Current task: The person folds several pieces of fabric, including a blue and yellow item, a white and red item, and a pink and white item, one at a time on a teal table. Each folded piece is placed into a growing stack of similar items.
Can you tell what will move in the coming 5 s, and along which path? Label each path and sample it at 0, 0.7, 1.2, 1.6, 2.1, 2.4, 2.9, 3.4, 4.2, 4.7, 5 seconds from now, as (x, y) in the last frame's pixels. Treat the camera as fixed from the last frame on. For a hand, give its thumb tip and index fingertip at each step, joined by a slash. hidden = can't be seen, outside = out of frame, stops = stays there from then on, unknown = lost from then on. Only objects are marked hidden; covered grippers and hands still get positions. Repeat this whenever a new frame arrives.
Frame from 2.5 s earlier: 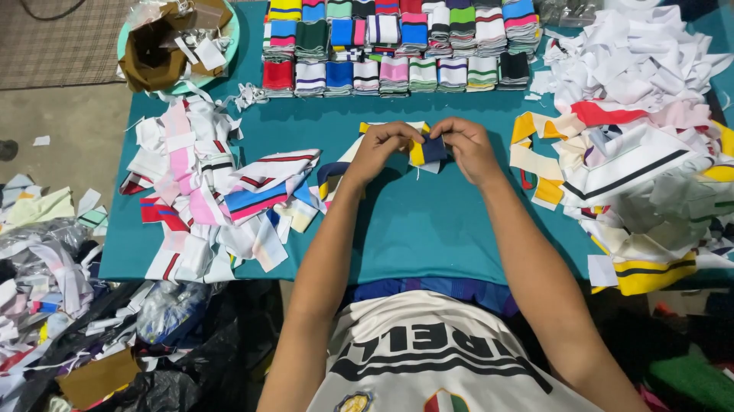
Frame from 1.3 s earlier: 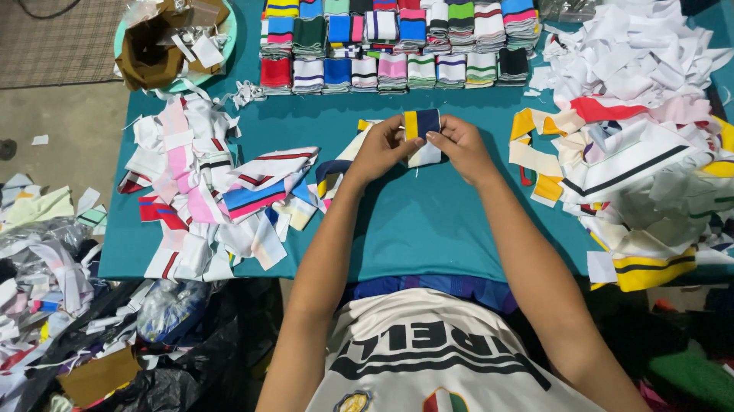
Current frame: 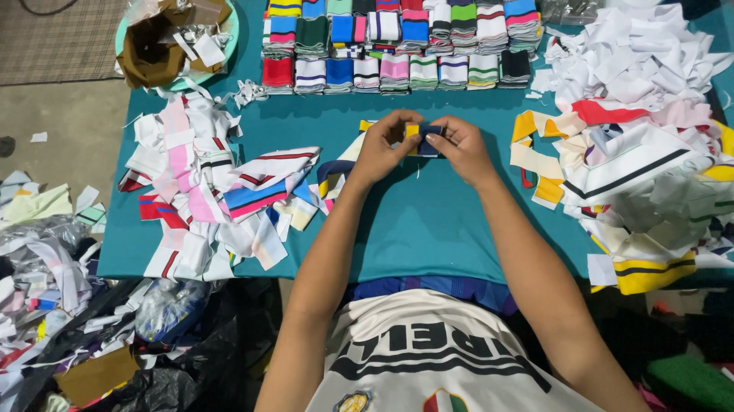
navy, yellow and white fabric strip: (424, 140) (467, 126) (435, 144) (428, 137) (427, 154) (429, 150) (428, 152) (429, 138) (426, 152) (428, 142) (423, 147)
left hand: (419, 140)/(423, 118) (416, 188)/(416, 171) (439, 138)/(433, 137) (427, 133)/(424, 132) (418, 132)/(426, 128) (425, 134)/(425, 123) (427, 135)/(428, 130) (425, 134)/(422, 134) (415, 133)/(427, 128) (425, 136)/(424, 115) (419, 127)/(423, 127)
right hand: (426, 135)/(424, 131) (510, 87)/(513, 89) (439, 123)/(440, 118) (429, 132)/(429, 125) (442, 135)/(431, 131) (436, 129)/(428, 120) (431, 124)/(427, 131) (431, 129)/(429, 127) (441, 133)/(430, 130) (432, 131)/(428, 127) (424, 134)/(422, 133)

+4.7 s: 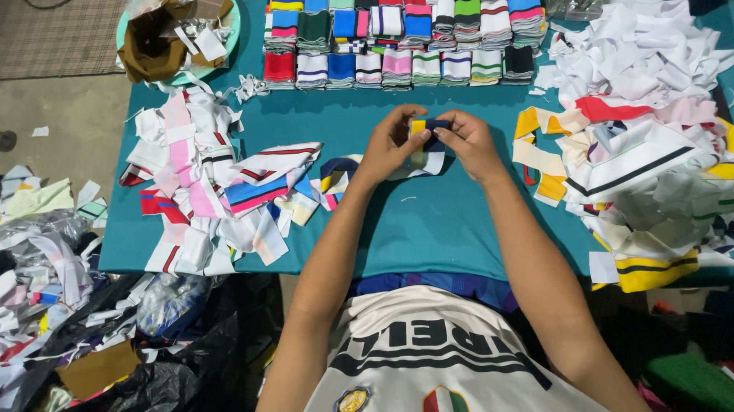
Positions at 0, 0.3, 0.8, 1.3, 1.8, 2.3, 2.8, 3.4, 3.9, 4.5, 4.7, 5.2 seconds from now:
navy, yellow and white fabric strip: (430, 141) (425, 146) (426, 146) (426, 137) (427, 131) (426, 147) (428, 124) (455, 130) (425, 163) (427, 162) (429, 153) (428, 148)
left hand: (427, 134)/(426, 113) (421, 125)/(425, 125) (418, 128)/(419, 130) (415, 125)/(416, 123) (425, 140)/(421, 133) (407, 125)/(424, 129) (429, 136)/(425, 100) (421, 165)/(419, 134) (418, 113)/(422, 113) (417, 120)/(420, 112) (427, 126)/(428, 121) (417, 123)/(425, 117)
right hand: (434, 129)/(430, 125) (426, 133)/(424, 131) (423, 131)/(420, 130) (424, 136)/(419, 131) (427, 135)/(423, 124) (444, 135)/(433, 129) (434, 122)/(433, 115) (483, 78)/(483, 67) (425, 115)/(421, 117) (430, 118)/(428, 122) stops

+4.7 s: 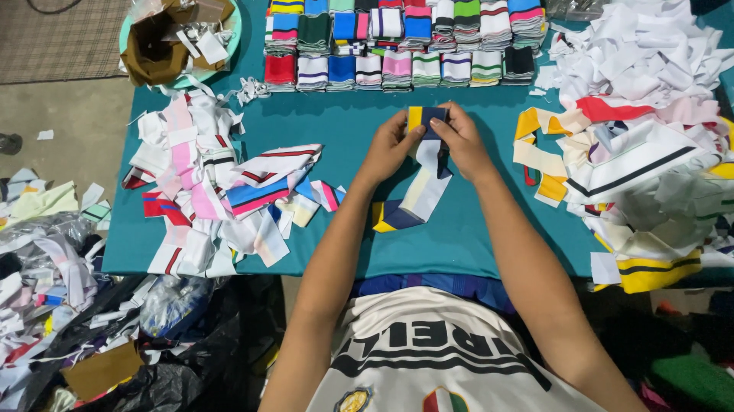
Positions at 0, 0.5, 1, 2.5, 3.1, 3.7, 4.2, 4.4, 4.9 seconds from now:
navy, yellow and white fabric strip: (428, 154) (427, 150) (430, 156) (425, 145) (418, 159) (413, 153) stops
left hand: (426, 127)/(427, 123) (416, 125)/(424, 119) (423, 132)/(423, 120) (417, 131)/(422, 120) (407, 122)/(420, 116) (412, 120)/(415, 118) (411, 124)/(413, 122) (413, 123)/(413, 120) (405, 120)/(410, 120)
right hand: (431, 119)/(431, 120) (428, 123)/(430, 124) (444, 112)/(435, 90) (424, 128)/(427, 125) (440, 117)/(428, 109) (424, 130)/(419, 126) (425, 123)/(418, 126) (423, 125)/(420, 131) (418, 127)/(418, 129)

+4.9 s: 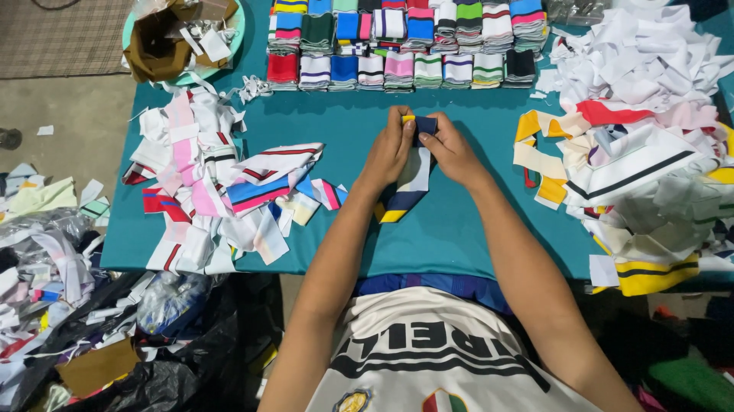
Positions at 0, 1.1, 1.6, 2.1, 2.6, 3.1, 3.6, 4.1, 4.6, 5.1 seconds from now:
navy, yellow and white fabric strip: (419, 154) (424, 147) (463, 110) (441, 138) (425, 135) (423, 136) (427, 134) (426, 132) (433, 143) (427, 135)
left hand: (409, 121)/(414, 122) (422, 131)/(428, 120) (424, 144)/(429, 128) (428, 131)/(426, 116) (408, 118)/(419, 113) (418, 121)/(416, 114) (425, 132)/(421, 125) (420, 130)/(417, 129) (410, 133)/(426, 126) (417, 125)/(417, 104)
right hand: (421, 129)/(422, 131) (428, 132)/(425, 115) (493, 90)/(497, 85) (437, 123)/(439, 115) (427, 125)/(420, 122) (425, 140)/(417, 132) (428, 133)/(422, 123) (429, 130)/(420, 122) (446, 133)/(432, 120) (428, 125)/(420, 126)

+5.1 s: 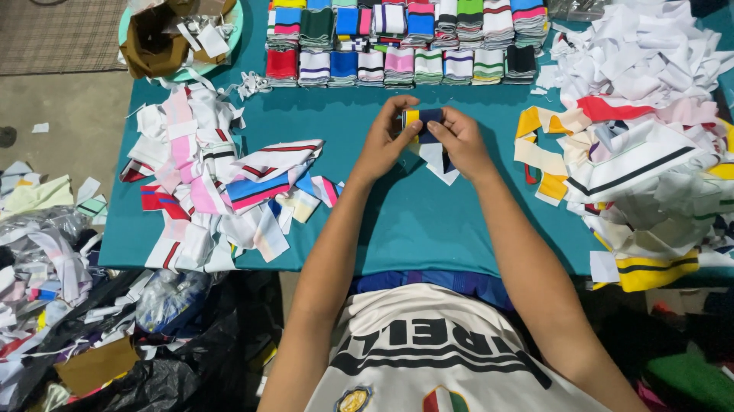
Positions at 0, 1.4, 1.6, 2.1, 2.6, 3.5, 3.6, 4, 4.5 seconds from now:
left hand: (417, 122)/(417, 102) (414, 116)/(418, 115) (410, 113)/(413, 115) (414, 116)/(412, 123) (422, 121)/(421, 116) stops

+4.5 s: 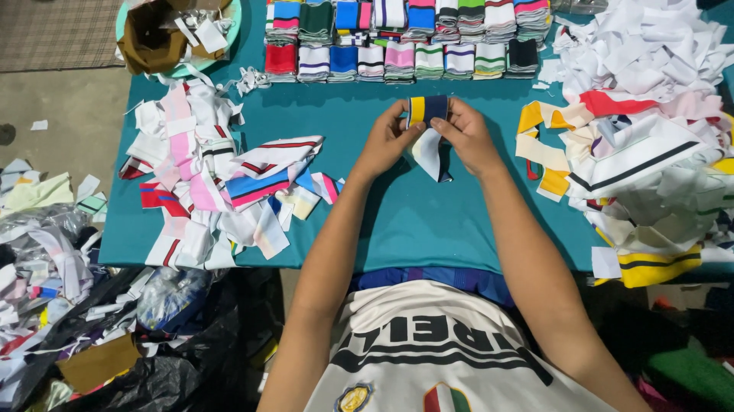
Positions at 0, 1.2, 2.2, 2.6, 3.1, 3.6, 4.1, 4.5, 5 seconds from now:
navy, yellow and white fabric strip: (428, 119) (424, 121) (422, 128) (420, 123) (426, 114) (415, 125) (390, 94) (379, 55) (373, 57)
left hand: (423, 124)/(422, 117) (428, 125)/(427, 116) (422, 115)/(420, 113) (418, 110)/(418, 108) (417, 123)/(424, 112) (419, 120)/(412, 97) (393, 93)/(381, 73) (377, 47)/(362, 32) (365, 47)/(354, 45)
right hand: (432, 119)/(427, 110) (435, 113)/(432, 111) (427, 120)/(426, 101) (418, 128)/(417, 118) (441, 113)/(432, 106) (421, 129)/(420, 117) (432, 115)/(428, 114) (434, 121)/(428, 120) (433, 122)/(429, 121)

